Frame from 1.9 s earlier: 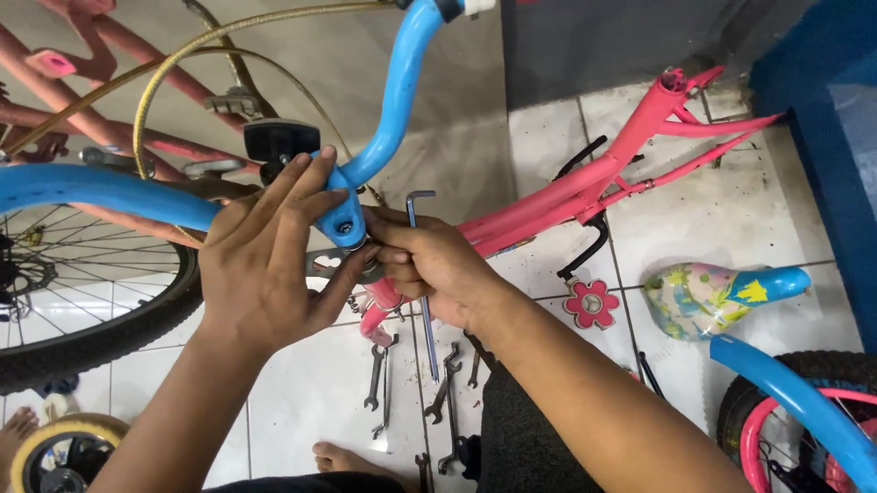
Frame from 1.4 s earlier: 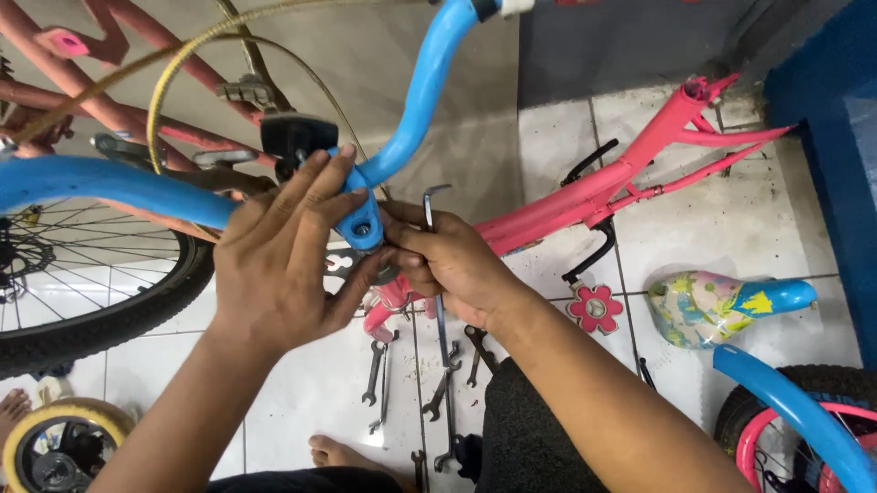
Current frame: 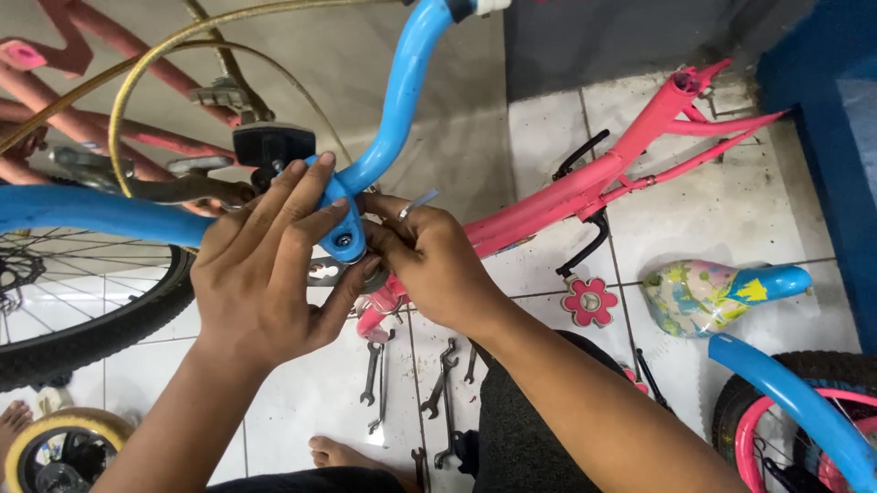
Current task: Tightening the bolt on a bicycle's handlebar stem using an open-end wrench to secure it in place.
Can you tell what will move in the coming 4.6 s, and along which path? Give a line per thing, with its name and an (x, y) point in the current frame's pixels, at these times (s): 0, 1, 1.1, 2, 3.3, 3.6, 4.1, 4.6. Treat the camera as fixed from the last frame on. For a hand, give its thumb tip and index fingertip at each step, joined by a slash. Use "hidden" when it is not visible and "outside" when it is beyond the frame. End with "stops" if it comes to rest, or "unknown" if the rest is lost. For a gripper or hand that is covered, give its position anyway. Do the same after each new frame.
long L-shaped metal hex key: (415, 207) (374, 209) (372, 210) hidden (516, 271) (524, 265) (529, 240) (526, 249)
left hand: (367, 241)/(334, 207) (368, 238)/(336, 204) (371, 237)/(337, 202) (374, 240)/(340, 205) (376, 232)/(341, 196) (374, 235)/(343, 193) (376, 239)/(345, 198) (377, 230)/(349, 188)
right hand: (370, 235)/(349, 205) (386, 218)/(371, 212) (386, 225)/(371, 209) (392, 223)/(395, 221) (400, 248)/(401, 253) (396, 244)/(400, 257) (401, 235)/(399, 235) (400, 249)/(399, 250)

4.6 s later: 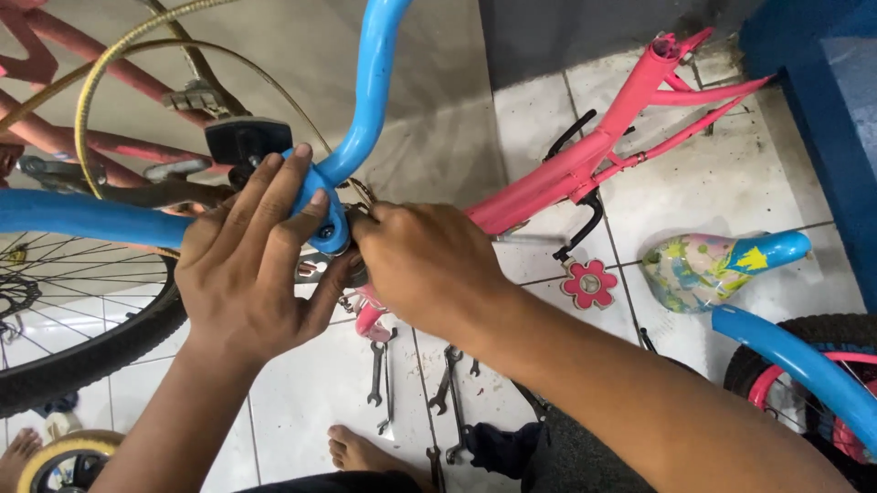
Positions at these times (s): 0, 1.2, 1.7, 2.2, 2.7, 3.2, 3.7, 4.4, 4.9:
long L-shaped metal hex key: (504, 240) (501, 237) (470, 157) (452, 163) (445, 164) (461, 191) (386, 151) (494, 225) (500, 263)
left hand: (351, 233)/(319, 192) (361, 243)/(326, 200) (361, 246)/(326, 205) (356, 245)/(320, 212) (360, 241)/(320, 209) (351, 246)/(316, 206) (352, 238)/(319, 209) stops
right hand: (379, 250)/(378, 251) (384, 256)/(390, 256) (371, 223)/(372, 220) (371, 233)/(369, 229) (372, 237)/(356, 233) (359, 247)/(363, 237) (359, 230)/(348, 230) (393, 237)/(376, 201) (384, 259)/(368, 227)

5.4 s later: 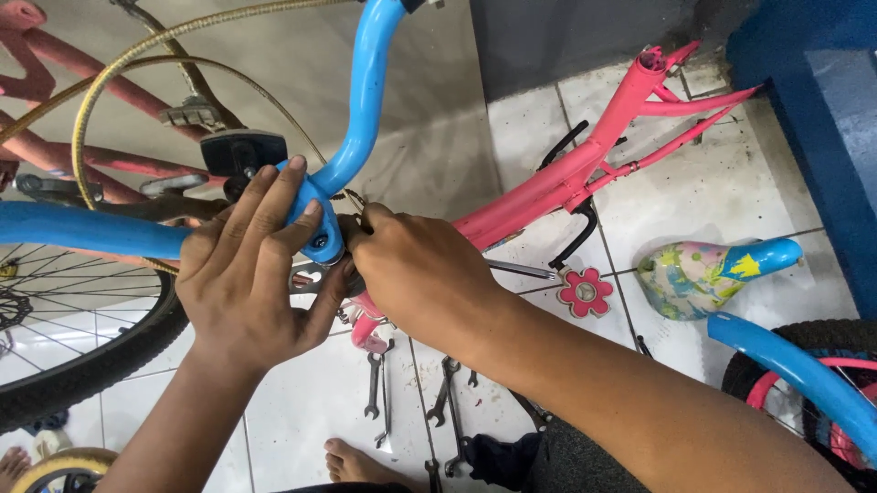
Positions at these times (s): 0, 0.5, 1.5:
long L-shaped metal hex key: (488, 263) (475, 282) (449, 321)
right hand: (375, 259)/(365, 243) (373, 229)/(338, 197) (351, 231)/(350, 252)

